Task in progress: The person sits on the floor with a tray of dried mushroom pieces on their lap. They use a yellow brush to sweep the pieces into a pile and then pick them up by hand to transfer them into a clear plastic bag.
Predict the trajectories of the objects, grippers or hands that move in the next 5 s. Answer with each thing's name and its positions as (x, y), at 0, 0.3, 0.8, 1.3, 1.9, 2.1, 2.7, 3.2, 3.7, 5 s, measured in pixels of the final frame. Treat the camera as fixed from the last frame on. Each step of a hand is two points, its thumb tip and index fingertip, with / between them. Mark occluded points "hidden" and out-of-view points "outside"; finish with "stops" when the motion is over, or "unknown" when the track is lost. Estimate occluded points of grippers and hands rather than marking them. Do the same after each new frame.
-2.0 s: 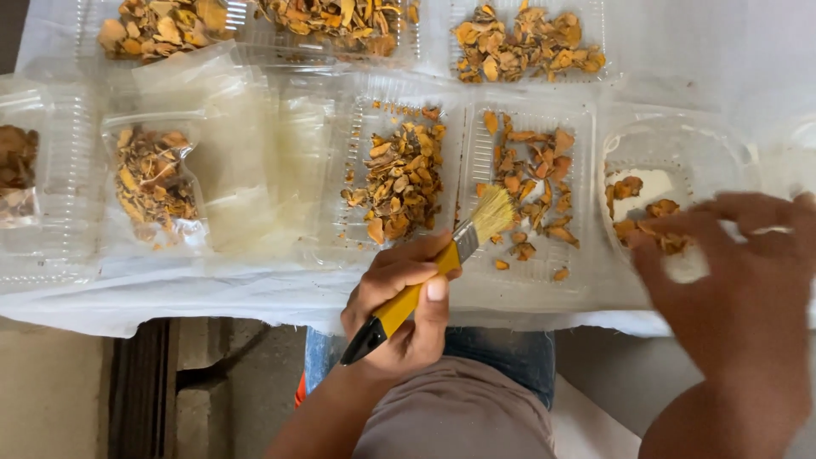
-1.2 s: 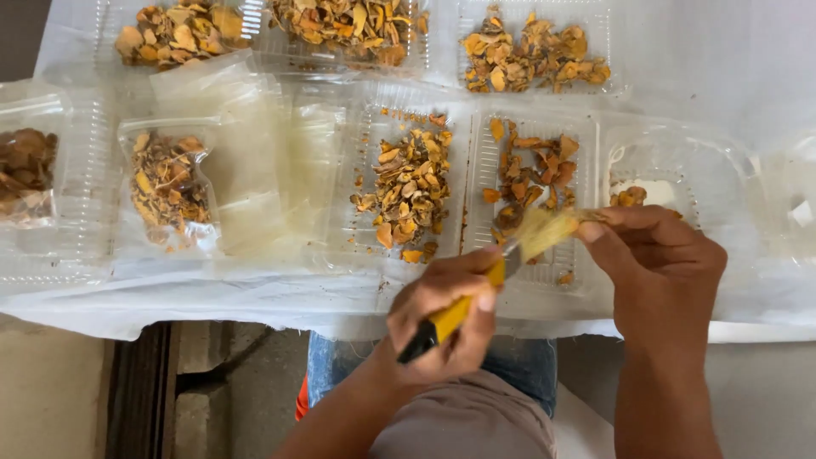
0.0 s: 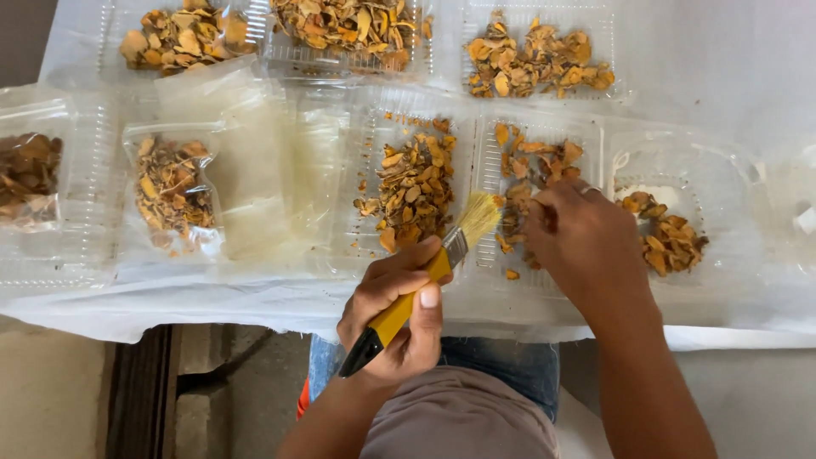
yellow-handled paintbrush: (425, 282) (478, 283) (445, 281) (410, 282) (464, 289) (494, 291) (450, 279) (490, 297) (455, 287) (486, 292)
dried orange slice: hidden (561, 215) (698, 212) hidden hidden hidden hidden hidden hidden hidden
dried orange slice: hidden hidden hidden hidden hidden hidden hidden (579, 226) (693, 227) hidden
left hand: (433, 291)/(425, 276) (479, 301)/(472, 284) (456, 290)/(448, 278) (417, 293)/(403, 277) (472, 305)/(466, 293) (495, 309)/(488, 293) (459, 292)/(449, 273) (485, 315)/(484, 304) (463, 297)/(456, 285) (488, 307)/(483, 296)
right hand: (539, 211)/(542, 222) (560, 217)/(559, 213) (691, 228)/(698, 225) (522, 183)/(524, 174) (571, 227)/(580, 218) (578, 230)/(591, 220) (565, 237)/(556, 222) (576, 234)/(582, 221) (702, 232)/(704, 217) (625, 242)/(641, 232)

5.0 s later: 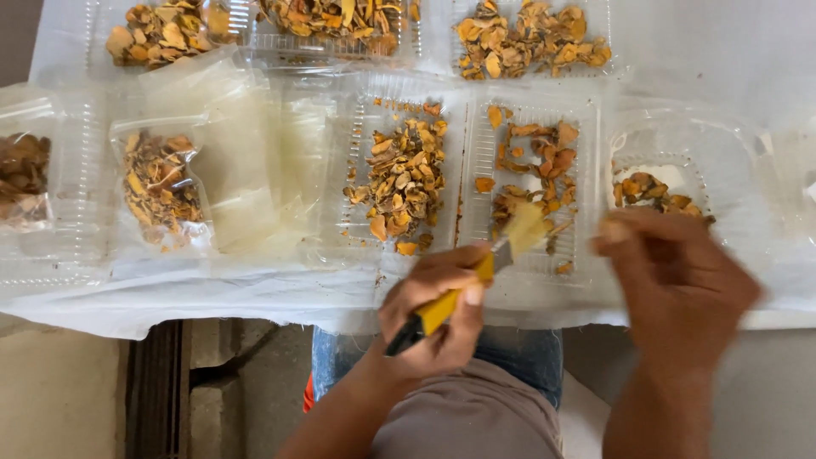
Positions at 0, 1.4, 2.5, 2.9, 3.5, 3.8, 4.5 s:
yellow-handled paintbrush: (469, 279) (465, 285) (407, 265) (448, 274) (394, 263) (385, 268) (469, 279)
left hand: (472, 294)/(466, 284) (471, 307)/(463, 287) (417, 276)/(406, 261) (457, 285)/(450, 270) (396, 275)/(383, 264) (386, 279)/(373, 266) (465, 299)/(461, 288)
right hand: (616, 223)/(632, 212) (565, 226)/(575, 204) (538, 225)/(531, 217) (570, 215)/(577, 194) (568, 229)/(573, 210) (506, 226)/(503, 213) (581, 231)/(587, 210)

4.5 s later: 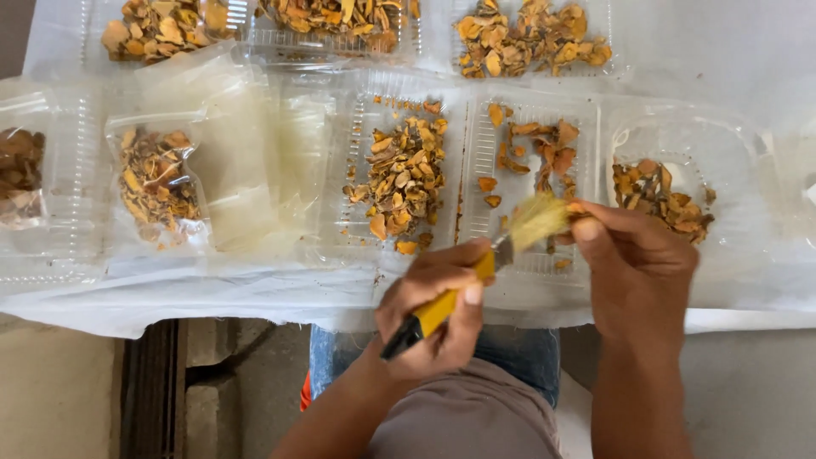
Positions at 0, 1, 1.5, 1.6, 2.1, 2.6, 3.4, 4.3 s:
yellow-handled paintbrush: (473, 275) (412, 264) (421, 273) (450, 282) (433, 265) (403, 257) (458, 284) (474, 286)
dried orange slice: hidden hidden (528, 219) (546, 214) (664, 210) hidden hidden hidden
left hand: (469, 295)/(465, 284) (418, 279)/(406, 263) (423, 291)/(414, 278) (451, 301)/(445, 285) (435, 278)/(432, 268) (405, 272)/(391, 256) (461, 308)/(455, 286) (480, 307)/(475, 293)
right hand: (585, 228)/(592, 207) (531, 236)/(525, 223) (535, 230)/(537, 215) (544, 229)/(554, 210) (667, 215)/(684, 203) (495, 218)/(491, 175) (568, 207)/(568, 192) (599, 223)/(621, 202)

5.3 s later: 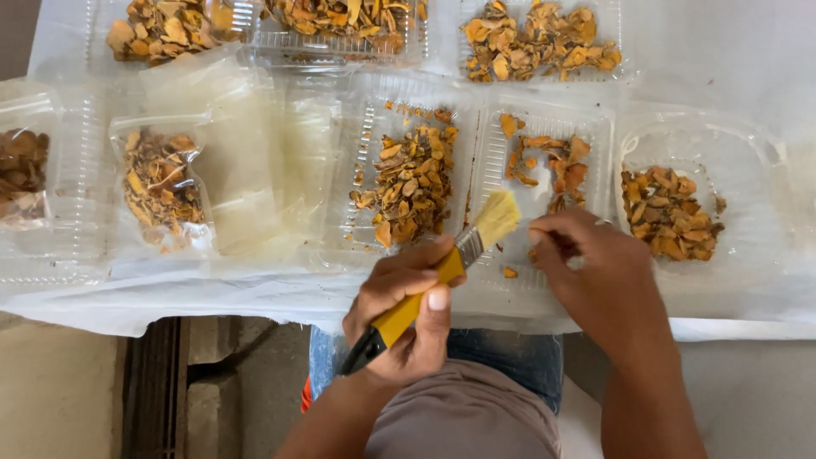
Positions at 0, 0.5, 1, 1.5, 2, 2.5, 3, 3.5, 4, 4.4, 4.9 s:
yellow-handled paintbrush: (435, 279) (467, 283) (444, 282) (434, 275) (503, 273) (442, 270) (426, 270) (427, 272) (459, 274) (452, 271) (441, 272)
dried orange slice: hidden hidden hidden (553, 179) (561, 195) hidden hidden hidden hidden hidden hidden
dried orange slice: hidden hidden hidden hidden hidden hidden hidden hidden (557, 200) (580, 227) hidden
left hand: (441, 295)/(432, 279) (472, 302)/(464, 289) (452, 296)/(443, 278) (443, 289)/(435, 270) (507, 298)/(502, 279) (452, 283)/(442, 269) (438, 284)/(427, 268) (438, 284)/(426, 268) (444, 295)/(438, 279) (464, 283)/(451, 269) (452, 285)/(439, 269)
right hand: (541, 237)/(538, 232) (620, 245)/(632, 234) (612, 190)/(585, 137) (576, 179)/(570, 183) (574, 215)/(593, 166) (704, 214)/(701, 196) (570, 201)/(554, 177) (544, 206)/(530, 190) (556, 217)/(566, 198) (613, 234)/(627, 220) (548, 246)/(553, 239)

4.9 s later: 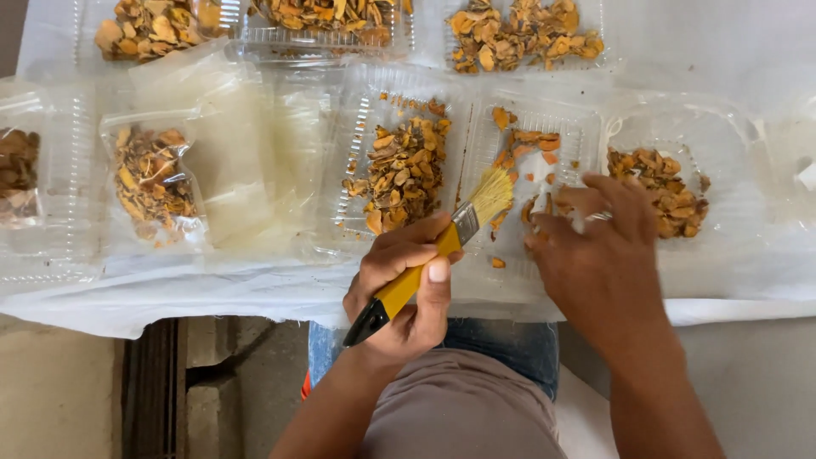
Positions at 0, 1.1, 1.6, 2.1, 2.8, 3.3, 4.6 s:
yellow-handled paintbrush: (433, 254) (419, 242) (445, 262) (437, 260) (398, 250) (451, 272) (445, 272)
left hand: (444, 266)/(432, 251) (423, 257)/(412, 239) (450, 278)/(442, 261) (444, 270)/(439, 261) (407, 260)/(398, 246) (453, 287)/(442, 266) (460, 291)/(460, 293)
right hand: (539, 231)/(544, 224) (550, 219)/(555, 198) (534, 205)/(532, 196) (656, 209)/(667, 206) (517, 182)/(513, 180) (552, 200)/(561, 189) (547, 229)/(554, 197)

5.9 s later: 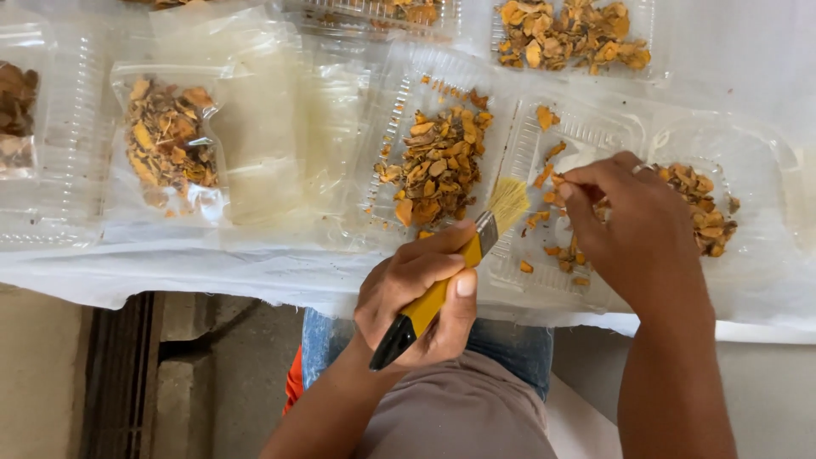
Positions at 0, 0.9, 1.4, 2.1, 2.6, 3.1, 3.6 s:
yellow-handled paintbrush: (455, 268) (494, 259) (493, 265) (539, 279) (496, 263) (492, 266) (509, 291)
dried orange slice: (558, 180) (734, 223) hidden hidden hidden hidden hidden
left hand: (469, 281)/(454, 262) (508, 276)/(494, 258) (506, 282)/(492, 262) (541, 298)/(536, 280) (507, 278)/(492, 262) (504, 280)/(490, 266) (523, 314)/(515, 296)
right hand: (571, 187)/(567, 188) (756, 224)/(745, 209) (587, 211)/(592, 211) (623, 221)/(628, 202) (698, 219)/(712, 190) (601, 216)/(601, 214) (627, 214)/(622, 196)

